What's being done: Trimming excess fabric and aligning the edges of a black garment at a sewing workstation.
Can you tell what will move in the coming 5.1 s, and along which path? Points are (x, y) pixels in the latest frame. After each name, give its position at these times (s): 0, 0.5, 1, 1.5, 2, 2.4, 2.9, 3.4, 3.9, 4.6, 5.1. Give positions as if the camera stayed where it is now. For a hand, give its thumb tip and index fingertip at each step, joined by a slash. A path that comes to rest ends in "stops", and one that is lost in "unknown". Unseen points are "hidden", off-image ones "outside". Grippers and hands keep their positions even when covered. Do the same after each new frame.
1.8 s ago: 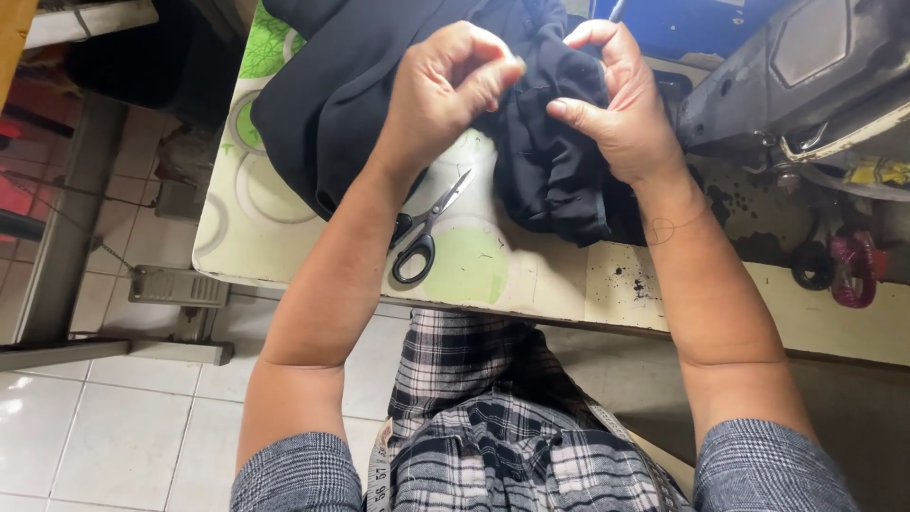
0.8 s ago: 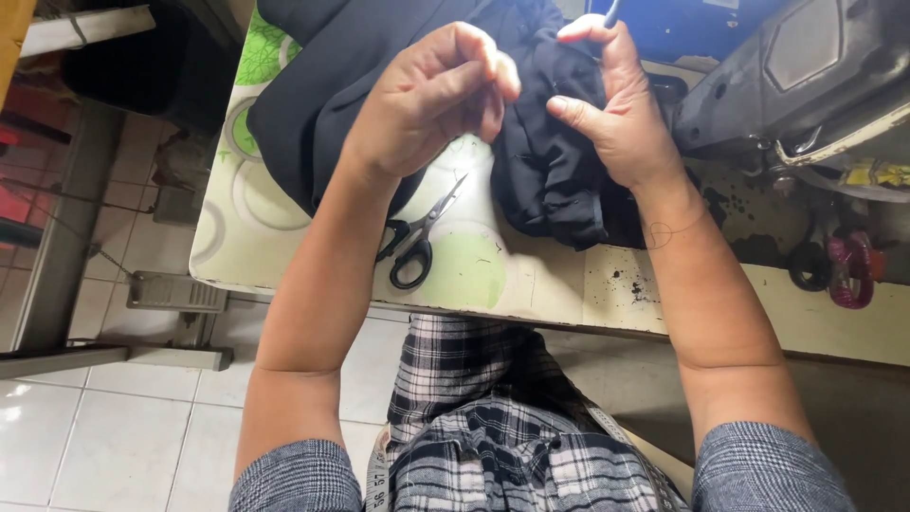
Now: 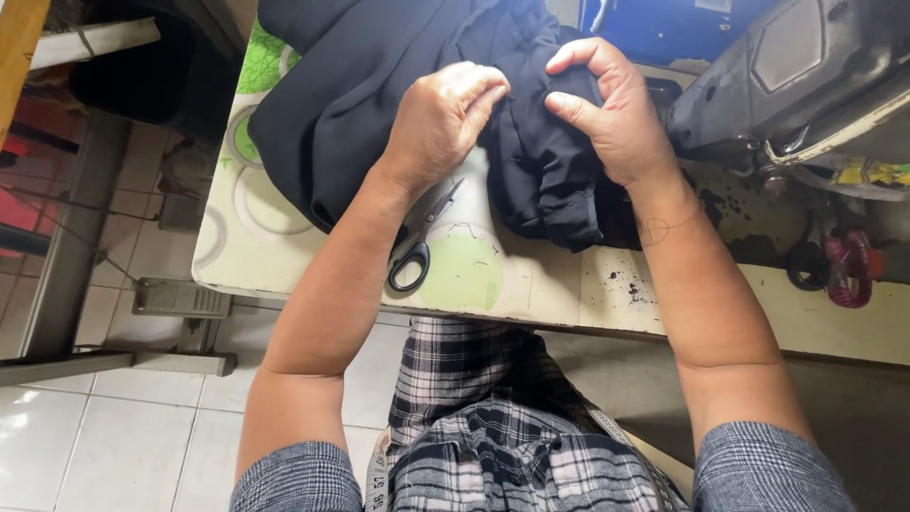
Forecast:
left hand: (505, 89)/(505, 89) (508, 90)/(504, 101) (517, 103)/(504, 90) (518, 111)/(509, 115) (511, 98)/(513, 106) (517, 99)/(518, 89) (507, 105)/(511, 99) (510, 96)/(511, 98) (516, 97)/(514, 104) (515, 106)/(516, 110) (516, 109)/(521, 104)
right hand: (549, 98)/(555, 72) (543, 103)/(548, 78) (533, 106)/(554, 74) (522, 105)/(529, 86) (523, 107)/(530, 85) (524, 102)/(534, 80) (522, 106)/(535, 87) (525, 100)/(538, 76) (522, 103)/(532, 97) stops

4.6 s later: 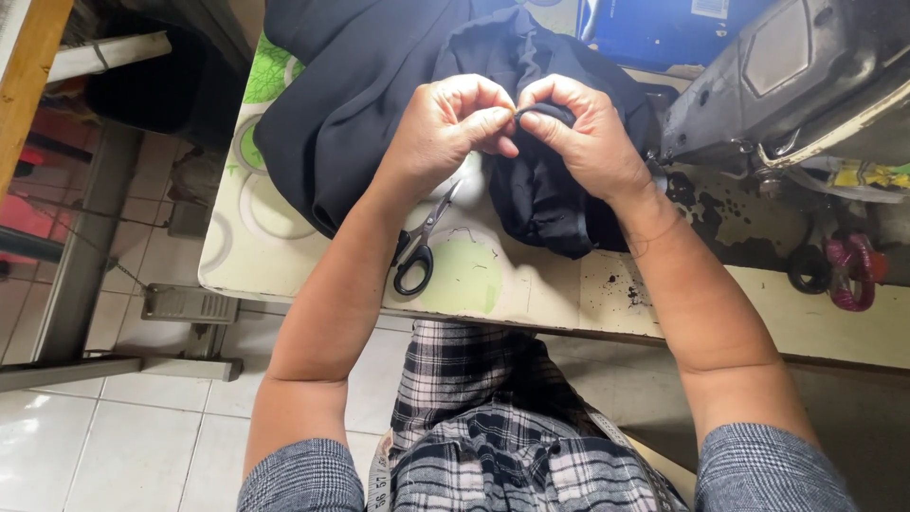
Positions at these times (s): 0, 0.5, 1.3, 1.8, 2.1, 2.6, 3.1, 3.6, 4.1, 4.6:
black-handled scissors: (424, 236) (424, 236) (424, 236) (424, 236) (424, 236) (424, 236) (424, 236) (424, 246) (413, 198) (485, 164)
left hand: (510, 113)/(511, 117) (511, 115)/(516, 110) (497, 130)/(497, 127) (500, 118)/(502, 121) (510, 126)/(510, 122) (499, 128)/(504, 126) (480, 144)/(474, 139) (414, 275)/(402, 254) (426, 245)/(409, 177) (459, 200)/(464, 170)

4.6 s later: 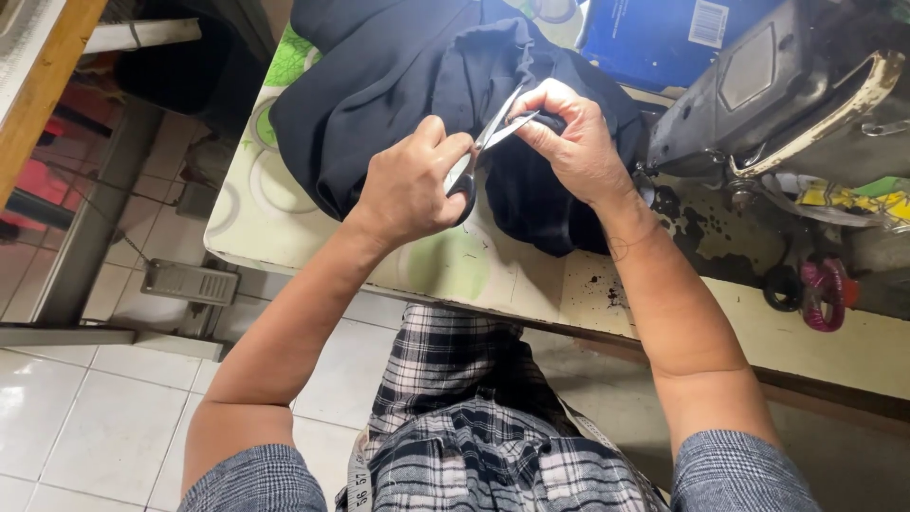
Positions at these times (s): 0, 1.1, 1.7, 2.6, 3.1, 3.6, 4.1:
black-handled scissors: (476, 149) (477, 153) (474, 156) (478, 154) (476, 157) (407, 203) (399, 228)
left hand: (454, 188)/(460, 160) (448, 181)/(471, 158) (441, 182)/(461, 164) (447, 182)/(471, 152) (445, 179)/(468, 156) (399, 233)/(393, 198) (447, 220)/(431, 217)
right hand: (513, 118)/(512, 117) (510, 123)/(509, 122) (508, 122)/(507, 124) (509, 129)/(507, 128) (508, 129)/(506, 128) (518, 122)/(528, 92) (555, 129)/(580, 122)

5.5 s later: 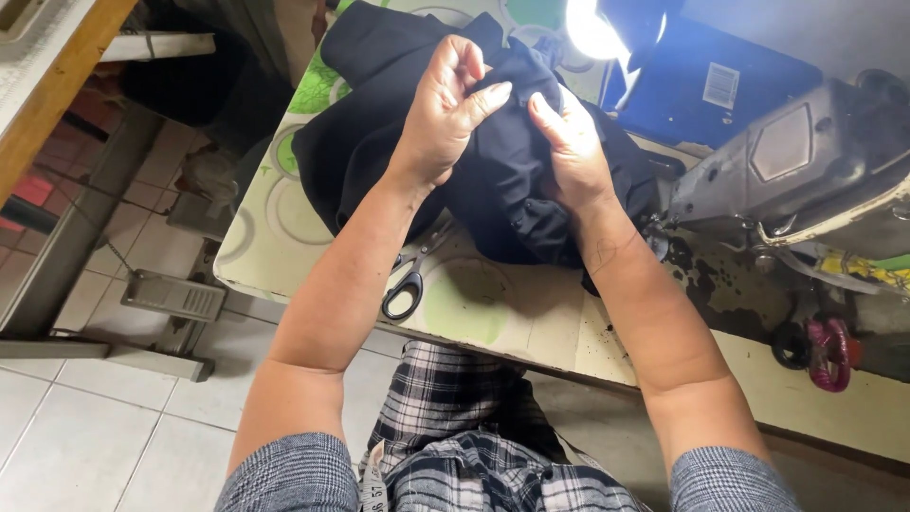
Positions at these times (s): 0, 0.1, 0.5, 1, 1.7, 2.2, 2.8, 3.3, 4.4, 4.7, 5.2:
left hand: (506, 86)/(476, 80) (506, 84)/(473, 82) (529, 107)/(521, 99) (514, 107)/(476, 127) (521, 112)/(529, 111) (519, 108)/(527, 107) (521, 106)/(520, 110) (527, 113)/(532, 119) (516, 108)/(496, 91) (520, 107)/(492, 94) (521, 113)/(501, 100)
right hand: (532, 94)/(526, 53) (533, 92)/(527, 53) (539, 91)/(543, 68) (512, 146)/(513, 91) (499, 152)/(514, 84) (535, 115)/(539, 87) (527, 112)/(539, 114) (538, 115)/(543, 119) (525, 120)/(531, 102) (525, 111)/(533, 108) (534, 116)/(541, 120)

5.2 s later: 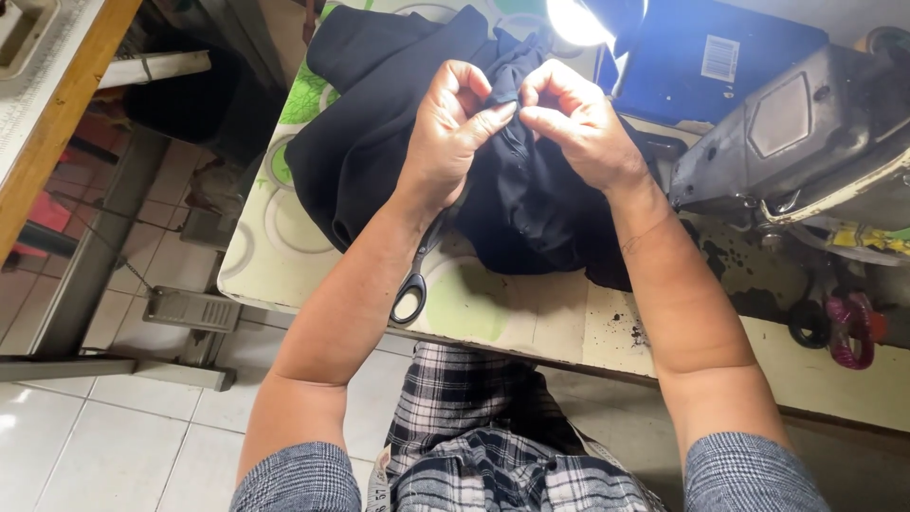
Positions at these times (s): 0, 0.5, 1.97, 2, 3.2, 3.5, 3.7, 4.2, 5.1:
black-handled scissors: (418, 262) (418, 262) (418, 262) (418, 262) (388, 301) (458, 241) (442, 230) (447, 221) (466, 187)
left hand: (507, 107)/(485, 94) (506, 103)/(481, 92) (499, 95)/(482, 81) (498, 94)/(482, 78) (418, 364)/(425, 292) (476, 258)/(484, 250) (457, 242)/(469, 240) (466, 240)/(474, 237) (477, 222)/(468, 208)
right hand: (520, 109)/(529, 112) (524, 97)/(530, 103) (521, 94)/(521, 101) (520, 93)/(520, 101) (481, 128)/(483, 134) stops

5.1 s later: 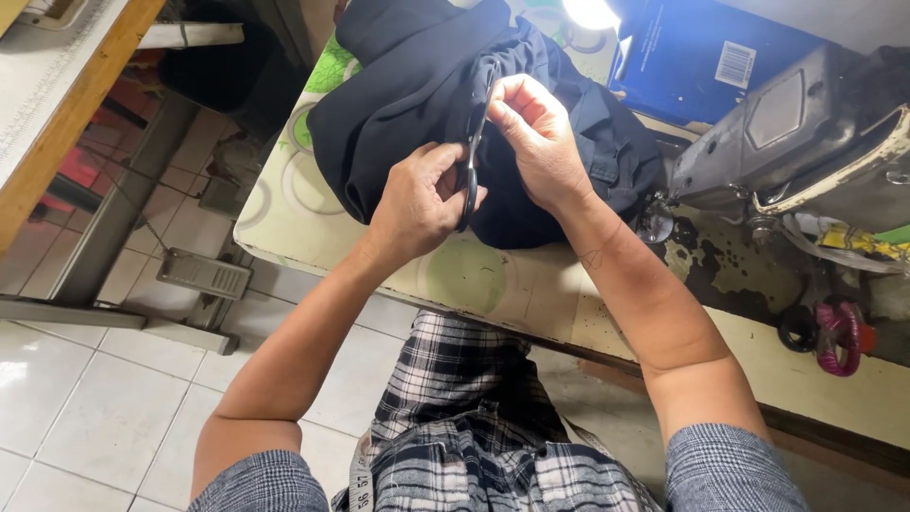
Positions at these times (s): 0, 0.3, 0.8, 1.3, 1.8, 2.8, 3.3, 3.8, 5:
black-handled scissors: (472, 159) (473, 155) (473, 155) (455, 236) (406, 255) (415, 244) stops
left hand: (480, 194)/(472, 179) (479, 190)/(482, 168) (482, 188)/(473, 181) (451, 268)/(455, 237) (411, 252)/(409, 237) (519, 71)/(497, 72) (514, 59)/(490, 65) (516, 69)/(516, 64) (507, 71)/(511, 79)
right hand: (489, 102)/(492, 109) (492, 101)/(495, 107) (490, 104)/(493, 111) (515, 86)/(509, 89) (538, 73)/(546, 91) (530, 85)/(523, 78) (526, 84)/(517, 65) (528, 74)/(522, 64) (529, 77)/(524, 79)

